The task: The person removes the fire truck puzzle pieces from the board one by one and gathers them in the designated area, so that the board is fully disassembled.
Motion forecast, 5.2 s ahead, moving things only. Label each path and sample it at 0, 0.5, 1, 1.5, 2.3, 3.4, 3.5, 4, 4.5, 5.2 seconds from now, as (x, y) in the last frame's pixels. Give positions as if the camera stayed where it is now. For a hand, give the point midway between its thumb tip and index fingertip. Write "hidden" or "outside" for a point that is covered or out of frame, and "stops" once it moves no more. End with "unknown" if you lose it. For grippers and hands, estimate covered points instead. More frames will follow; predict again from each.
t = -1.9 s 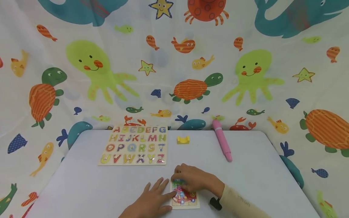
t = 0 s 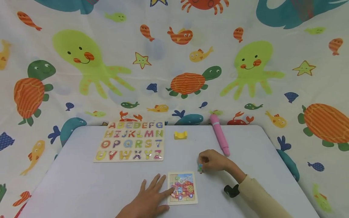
puzzle piece with sky and leaves: (182, 178) (182, 178) (182, 178) (181, 178) (189, 166) (205, 166) (206, 166) (210, 166) stops
puzzle piece with sky and ladder: (189, 178) (189, 178) (189, 178) (189, 178) (189, 178) (189, 178) (189, 178) (189, 176) (196, 173) (219, 166)
right hand: (198, 168) (195, 167) (176, 180) (176, 180) (187, 166) (196, 168) (189, 173) (183, 179) (193, 174) (217, 166)

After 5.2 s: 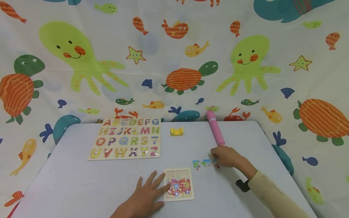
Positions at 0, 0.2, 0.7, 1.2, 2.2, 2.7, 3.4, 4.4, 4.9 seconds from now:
puzzle piece with truck windshield: (171, 183) (171, 183) (171, 183) (171, 183) (171, 182) (184, 173) (197, 175) hidden hidden
right hand: (213, 162) (212, 162) (205, 161) (168, 183) (165, 184) (181, 172) (196, 176) (173, 183) (171, 184)

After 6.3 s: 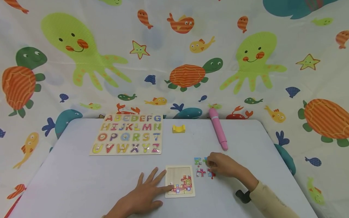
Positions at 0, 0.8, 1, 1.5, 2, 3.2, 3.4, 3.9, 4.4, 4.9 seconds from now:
puzzle piece with yellow hose: (187, 180) (187, 180) (187, 180) (187, 179) (217, 169) hidden hidden (221, 173) stops
right hand: (205, 170) (181, 182) (181, 183) (182, 183) (214, 172) (206, 172) (190, 177) (171, 187) (171, 188) (168, 189)

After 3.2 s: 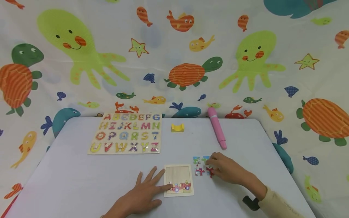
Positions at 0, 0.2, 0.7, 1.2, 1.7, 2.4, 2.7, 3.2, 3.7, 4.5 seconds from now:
puzzle piece with truck bumper: (171, 190) (171, 190) (171, 190) (171, 188) (171, 187) (178, 184) (174, 185) (201, 184) (200, 183) hidden
left hand: (164, 198) (164, 198) (164, 198) (160, 203) stops
right hand: (205, 171) (189, 176) (170, 186) (170, 187) (167, 188) (175, 183) (172, 183) (199, 183) (197, 183) (175, 188)

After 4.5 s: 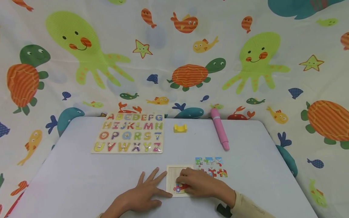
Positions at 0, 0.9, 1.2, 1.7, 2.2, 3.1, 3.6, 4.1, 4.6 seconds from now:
red puzzle piece with wheel: (179, 189) (178, 188) (178, 187) (209, 177) (212, 185) hidden hidden (213, 184) (213, 184)
corner puzzle piece with rear wheel: (187, 188) (187, 188) (187, 188) (187, 188) (187, 188) (187, 188) (186, 188) (224, 181) (224, 183)
right hand: (177, 189) (174, 191) (175, 190) (206, 179) (211, 186) (181, 187) (182, 191) (221, 185) (219, 185)

